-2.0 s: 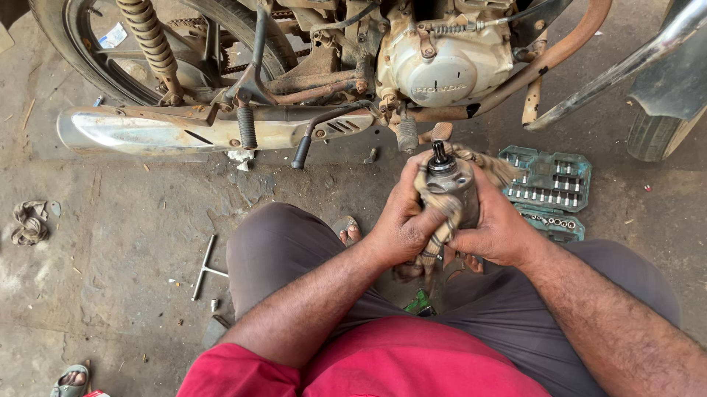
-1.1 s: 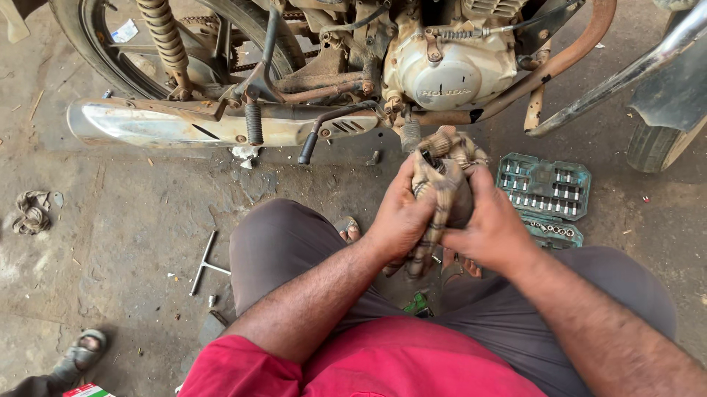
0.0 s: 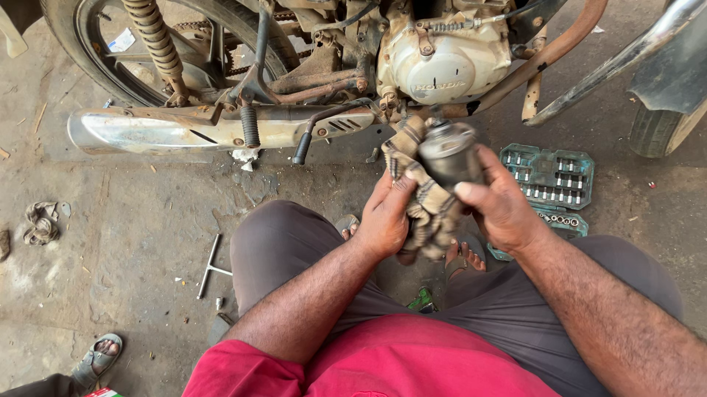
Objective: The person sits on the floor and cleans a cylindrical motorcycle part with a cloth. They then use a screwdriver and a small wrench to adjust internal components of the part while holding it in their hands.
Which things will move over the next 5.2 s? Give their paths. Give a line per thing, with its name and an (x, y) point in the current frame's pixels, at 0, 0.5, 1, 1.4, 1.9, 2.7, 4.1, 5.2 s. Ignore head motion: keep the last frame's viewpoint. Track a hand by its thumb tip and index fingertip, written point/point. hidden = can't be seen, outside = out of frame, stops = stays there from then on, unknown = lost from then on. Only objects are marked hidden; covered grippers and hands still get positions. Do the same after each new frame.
striped beige cloth: (423, 201) (375, 161) (434, 183) (444, 192) (455, 207) (464, 170) (443, 161) hidden
cylindrical starter motor housing: (453, 163) (468, 170) (450, 193) (455, 205) (426, 239) (458, 213) (448, 212) (416, 183)
round motor front end cap: (446, 139) (467, 147) (459, 173) (454, 192) (420, 240) (458, 197) (449, 195) (398, 157)
left hand: (405, 178)/(416, 155) (405, 211)/(410, 176) (436, 181)/(438, 158) (429, 166)/(459, 153) (447, 170)/(457, 176) (441, 170)/(462, 164) (417, 175)/(453, 157) (432, 201)/(433, 163)
right hand: (461, 189)/(450, 146) (477, 192)/(462, 145) (462, 193)/(432, 194) (463, 211)/(443, 179) (438, 251)/(415, 219) (470, 212)/(445, 174) (453, 213)/(450, 147) (437, 190)/(434, 156)

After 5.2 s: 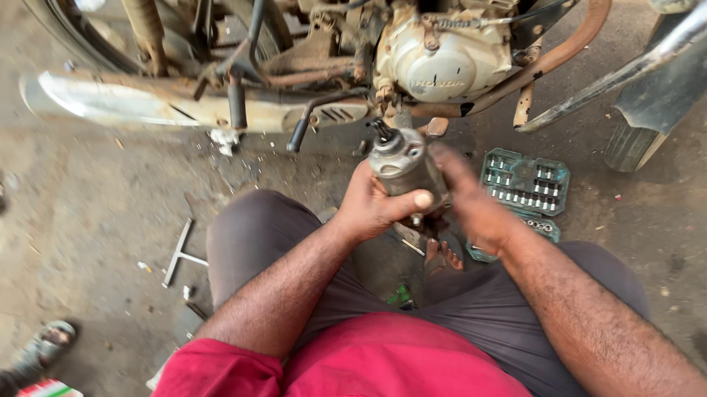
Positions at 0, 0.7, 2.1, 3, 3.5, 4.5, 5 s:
striped beige cloth: hidden (501, 151) (439, 237) (434, 165) (396, 161) (434, 181) (394, 152)
cylindrical starter motor housing: (413, 180) (416, 182) (421, 221) (411, 185) (446, 196) (458, 197) (437, 202)
round motor front end cap: (397, 152) (419, 163) (432, 189) (398, 155) (451, 186) (456, 181) (436, 183)
motor brush holder end cap: (429, 205) hidden (413, 248) (422, 221) hidden hidden hidden
left hand: (429, 199)/(431, 161) (428, 187)/(419, 140) (412, 199)/(425, 152) (379, 160)/(406, 155) (414, 168)/(410, 171) (439, 179)/(442, 159) (392, 183)/(416, 150)
right hand: (430, 188)/(428, 154) (520, 192)/(487, 154) (453, 172)/(457, 182) (470, 170)/(490, 139) (485, 159)/(438, 168) (483, 172)/(441, 182) (465, 165)/(424, 183)

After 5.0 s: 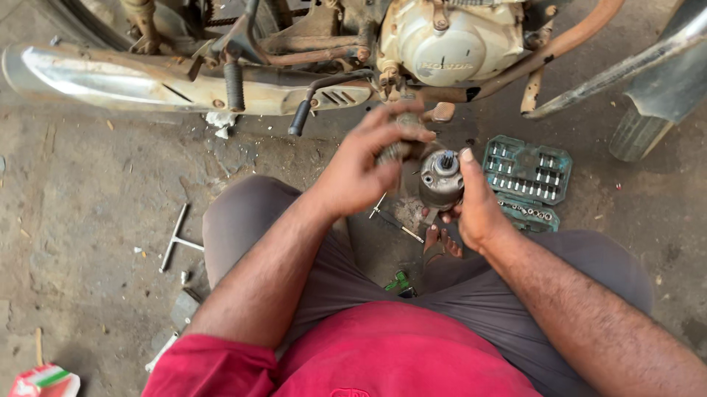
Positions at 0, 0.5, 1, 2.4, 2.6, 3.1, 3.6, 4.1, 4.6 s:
striped beige cloth: (400, 138) (341, 178) hidden (379, 190) (387, 209) (395, 203) (358, 167) (413, 253) (361, 177)
cylindrical starter motor housing: (441, 190) (431, 197) (429, 196) (435, 194) (531, 162) (556, 174) (535, 158) (454, 185) (444, 204)
round motor front end cap: (443, 171) (431, 187) (429, 187) (396, 133) (416, 176) (408, 164) (403, 155) stops
motor armature with splined shaft: hidden hidden hidden (428, 169) (542, 149) (571, 171) (546, 157) (461, 184) (454, 207)
motor brush holder end cap: hidden hidden hidden (436, 222) (506, 181) (528, 184) (507, 166) hidden hidden
left hand: (397, 170)/(423, 136) (429, 215)/(436, 160) (435, 215)/(438, 159) (379, 111)/(404, 129) (417, 158)/(407, 167) (423, 146)/(409, 148) (402, 200)/(399, 194) (448, 225)/(455, 151) (432, 234)/(424, 185)
right hand: (471, 152)/(428, 170) (431, 182)/(421, 170) (431, 177)/(416, 171) (427, 199)/(421, 180) (521, 189)/(512, 141) (531, 204)/(541, 155) (507, 188)/(525, 139) (489, 187)/(460, 163) (464, 161)/(438, 178)

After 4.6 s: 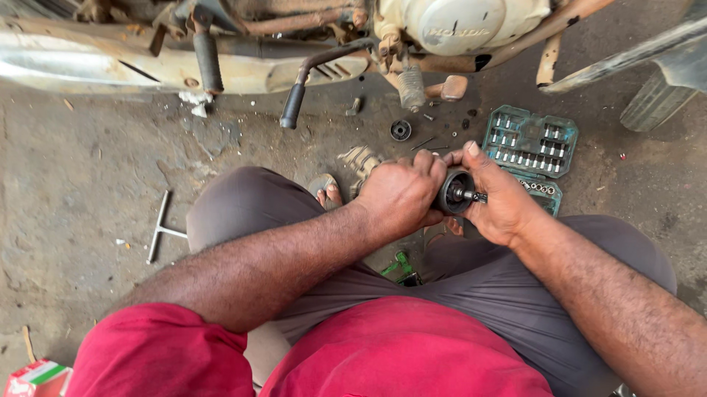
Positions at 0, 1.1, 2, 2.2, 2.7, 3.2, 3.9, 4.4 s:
striped beige cloth: (360, 163) (369, 167) (380, 158) (381, 150) hidden hidden (353, 180) (354, 176)
cylindrical starter motor housing: (453, 191) (444, 210) (449, 199) (447, 196) (446, 194) (443, 201) (437, 198) (439, 189)
motor armature with splined shaft: (464, 194) (454, 217) hidden hidden (456, 195) (454, 201) hidden hidden
left hand: (439, 223)/(431, 170) (428, 238)/(430, 188) (447, 227)/(454, 172) (447, 227)/(455, 169) (453, 223)/(451, 171) (436, 225)/(446, 168) (447, 235)/(437, 170) (442, 223)/(432, 156)
right hand: (477, 144)/(445, 161) (458, 161)/(441, 176) (457, 128)/(435, 156) (455, 128)/(433, 154) (461, 127)/(435, 159) (460, 144)/(427, 166) (449, 136)/(422, 159) (446, 143)/(420, 155)

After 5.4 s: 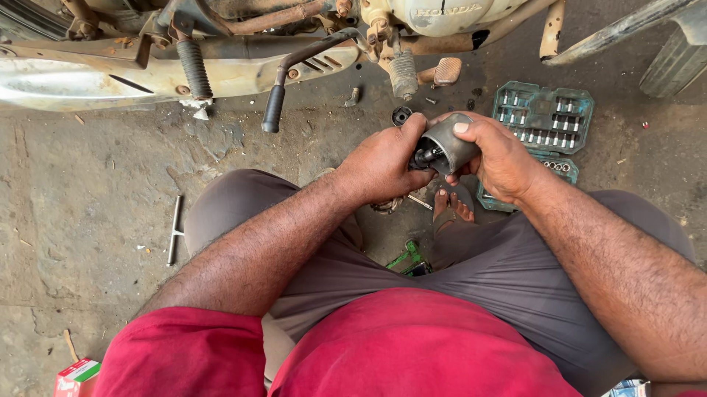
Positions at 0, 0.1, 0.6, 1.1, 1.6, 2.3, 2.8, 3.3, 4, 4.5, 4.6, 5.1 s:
striped beige cloth: (384, 205) (385, 205) (366, 191) (344, 210) (379, 207) (431, 203) (414, 182) (427, 195) (409, 159) (396, 135) (383, 181) (386, 186)
cylindrical starter motor housing: (451, 143) (455, 140) (491, 131) (535, 128) (465, 77) stops
motor armature with splined shaft: (425, 156) (426, 153) (396, 130) (375, 148) (414, 148) (439, 137) (430, 140) (435, 135) (432, 118) (459, 118) (447, 125) (447, 126)
motor brush holder end cap: hidden hidden hidden hidden hidden (453, 153) (444, 148) (467, 140) (408, 123) (423, 116) (417, 122) (420, 126)
left hand: (429, 177)/(422, 130) (429, 177)/(420, 132) (419, 159)/(411, 100) (395, 178)/(390, 129) (440, 183)/(437, 140) (453, 166)/(461, 102) (443, 170)/(435, 107) (455, 163)/(450, 105) (420, 145)/(415, 93) (433, 162)/(422, 57) (434, 167)/(426, 65) (436, 168)/(436, 95)
right hand: (463, 126)/(435, 129) (469, 119)/(435, 126) (519, 99)/(451, 117) (515, 152)/(524, 109) (451, 98)/(456, 47) (461, 180)/(431, 144) (433, 178)/(445, 120) (515, 90)/(467, 95) (434, 161)/(452, 108) (484, 116)/(466, 99) (468, 133)/(460, 106) (475, 140)/(476, 114)

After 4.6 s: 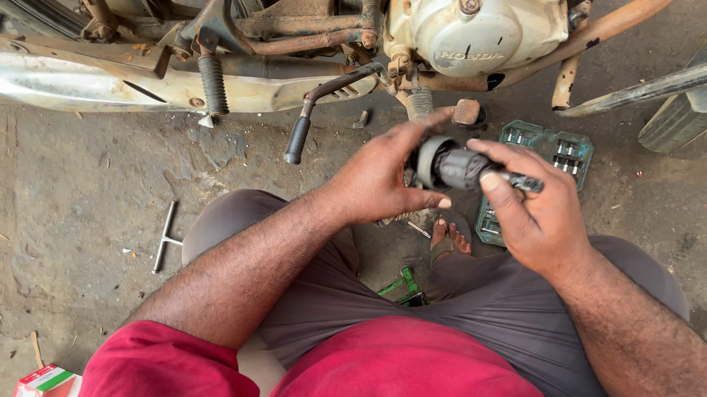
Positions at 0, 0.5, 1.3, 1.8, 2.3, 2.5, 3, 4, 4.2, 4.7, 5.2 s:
striped beige cloth: (395, 216) (397, 220) (393, 223) (390, 222) hidden hidden hidden (395, 216) (447, 235) (525, 188) (574, 182)
motor armature with splined shaft: (466, 169) (467, 171) (528, 156) (527, 145) (495, 171) (492, 162) (471, 167) stops
motor brush holder end cap: (434, 161) (436, 165) (434, 169) (433, 168) (402, 141) (427, 147) (421, 139) (433, 149) (429, 157) (437, 170) hidden
left hand: (447, 206)/(449, 108) (449, 208)/(455, 137) (440, 209)/(455, 136) (435, 207)/(455, 134) (406, 188)/(412, 106) (422, 197)/(434, 111) (428, 184)/(437, 93) (443, 194)/(454, 115) (434, 202)/(449, 122) (429, 208)/(452, 141) (348, 179)/(344, 150)
right hand: (487, 180)/(479, 151) (493, 188)/(496, 162) (567, 164)/(569, 142) (575, 137)/(577, 122) (498, 146)/(500, 154) (475, 134)/(469, 150) (455, 149)/(468, 169) (426, 197)/(405, 178) (431, 204)/(428, 208) (525, 166)/(548, 102) (564, 157)/(587, 119)

